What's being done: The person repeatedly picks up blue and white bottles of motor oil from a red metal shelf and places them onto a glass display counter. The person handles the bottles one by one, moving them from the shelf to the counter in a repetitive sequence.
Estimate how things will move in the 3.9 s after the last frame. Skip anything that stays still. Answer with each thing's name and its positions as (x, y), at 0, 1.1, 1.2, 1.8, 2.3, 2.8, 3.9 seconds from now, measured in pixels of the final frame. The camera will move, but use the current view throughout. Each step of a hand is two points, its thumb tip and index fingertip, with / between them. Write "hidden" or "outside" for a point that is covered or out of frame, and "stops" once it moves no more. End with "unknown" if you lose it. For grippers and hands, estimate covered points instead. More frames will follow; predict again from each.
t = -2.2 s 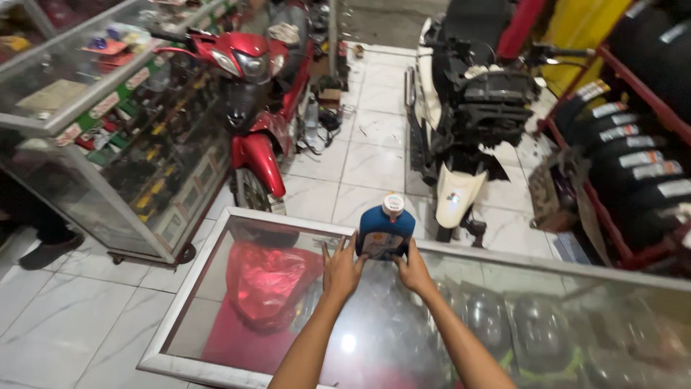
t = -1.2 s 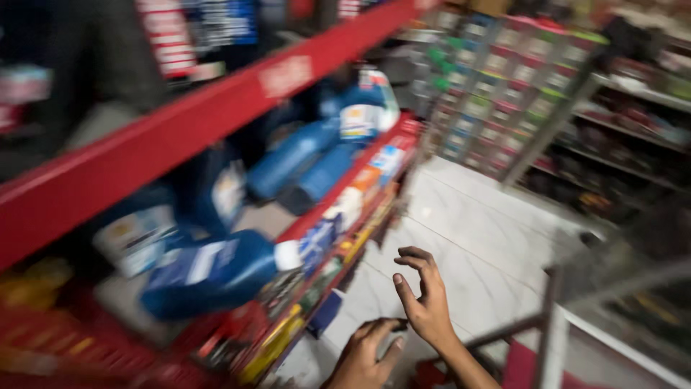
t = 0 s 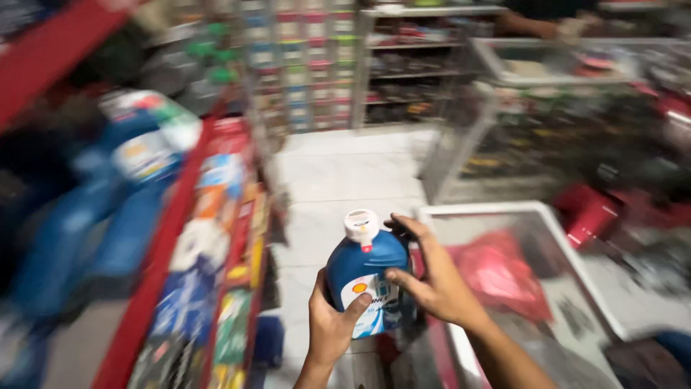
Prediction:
blue oil bottle with white cap: (368, 281) outside outside outside hidden hidden hidden
left hand: (372, 293)/(350, 266) outside/(619, 357) outside/(621, 353) outside/(618, 350) (404, 293)/(404, 268) (191, 346)/(175, 332) outside
right hand: (386, 276)/(397, 217) outside outside outside (406, 279)/(415, 252) (212, 325)/(197, 306) outside

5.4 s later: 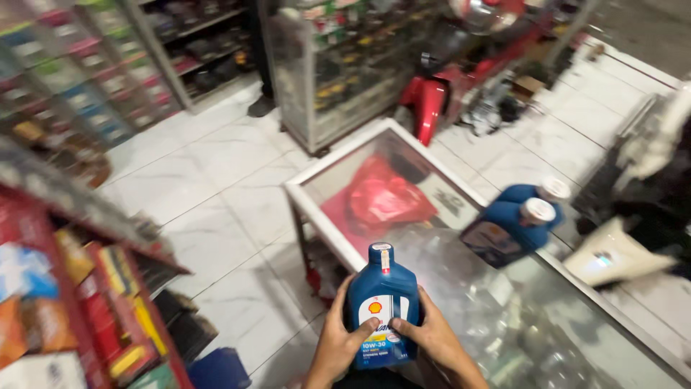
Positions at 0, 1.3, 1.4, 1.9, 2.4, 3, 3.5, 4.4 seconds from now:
blue oil bottle with blue cap: (382, 310) (567, 265) (568, 261) (581, 265) stops
left hand: (379, 321)/(358, 277) (445, 323)/(458, 287) (446, 322)/(458, 287) (416, 325)/(418, 308) (315, 330)/(312, 314) outside outside outside
right hand: (392, 323)/(399, 286) (556, 279)/(597, 269) (555, 275)/(601, 265) (477, 309)/(507, 292) (362, 280)/(361, 258) outside unknown

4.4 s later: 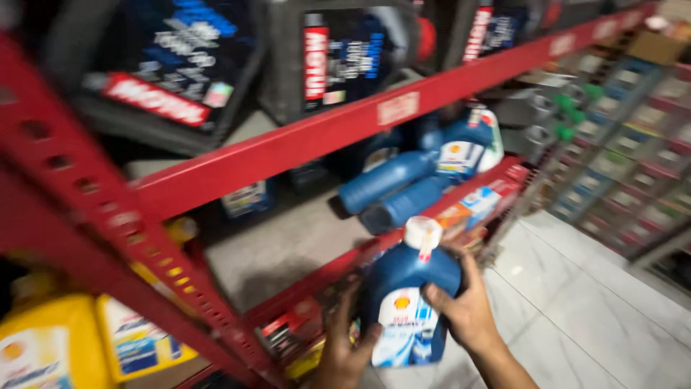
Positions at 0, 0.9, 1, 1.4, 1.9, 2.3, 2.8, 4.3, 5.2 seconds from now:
blue oil bottle with white cap: (408, 303) outside outside outside outside hidden hidden hidden hidden
blue oil bottle with blue cap: (246, 199) hidden hidden hidden hidden hidden hidden (251, 201) (332, 224)
left hand: (380, 326)/(358, 279) outside outside outside outside outside outside (297, 241)/(266, 219) (293, 272)/(258, 233)
right hand: (423, 286)/(437, 246) outside outside outside outside unknown

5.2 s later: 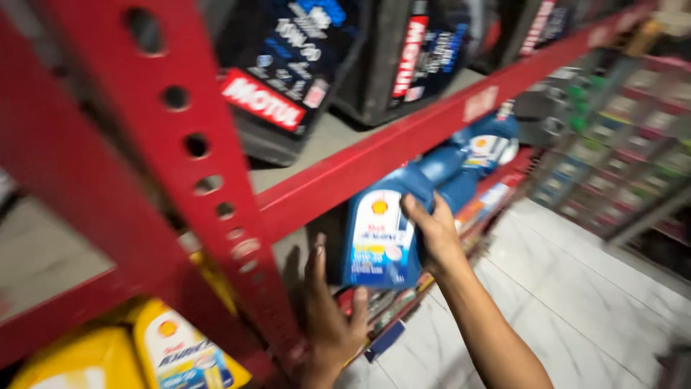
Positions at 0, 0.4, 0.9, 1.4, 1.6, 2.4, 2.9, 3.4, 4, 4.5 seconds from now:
blue oil bottle with blue cap: (385, 230) (471, 344) outside outside outside outside outside outside stops
left hand: (361, 288)/(319, 248) (454, 347)/(443, 303) outside outside outside outside outside outside outside (500, 372)/(508, 366)
right hand: (408, 200)/(404, 188) (482, 339)/(486, 310) outside outside outside outside outside outside outside outside

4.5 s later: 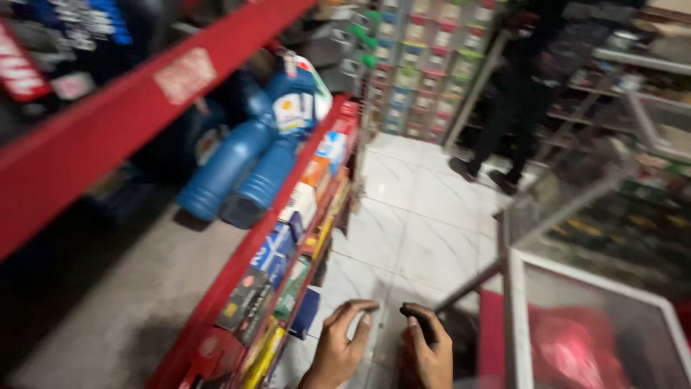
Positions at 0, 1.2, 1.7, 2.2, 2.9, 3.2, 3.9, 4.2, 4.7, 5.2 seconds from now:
blue oil bottle with blue cap: hidden hidden (82, 256) (281, 287) outside outside outside outside outside outside
left hand: (367, 314)/(372, 304) (130, 298)/(101, 296) (152, 299)/(71, 307) (282, 321)/(237, 279) outside outside outside outside outside outside
right hand: (411, 321)/(407, 310) outside (63, 171)/(51, 173) (315, 241)/(297, 250) outside outside outside outside outside outside

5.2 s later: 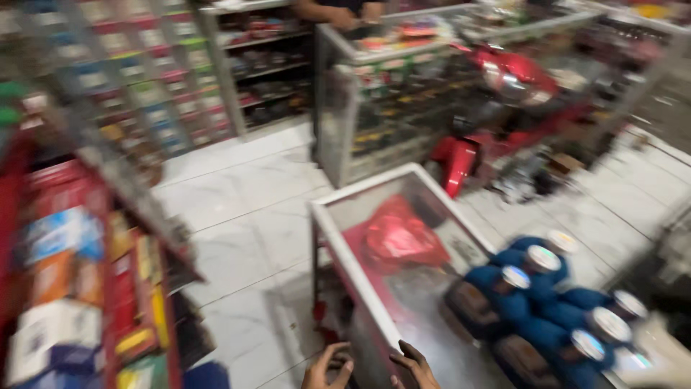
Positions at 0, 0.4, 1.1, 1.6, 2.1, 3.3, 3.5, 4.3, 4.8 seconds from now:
blue oil bottle with blue cap: outside outside outside outside outside (332, 384) outside outside (638, 383)
left hand: (349, 363)/(347, 344) (247, 375)/(238, 359) outside outside outside outside outside outside outside
right hand: (392, 369)/(393, 353) (274, 338)/(267, 323) outside outside outside (345, 369)/(337, 365) outside/(406, 385) outside outside

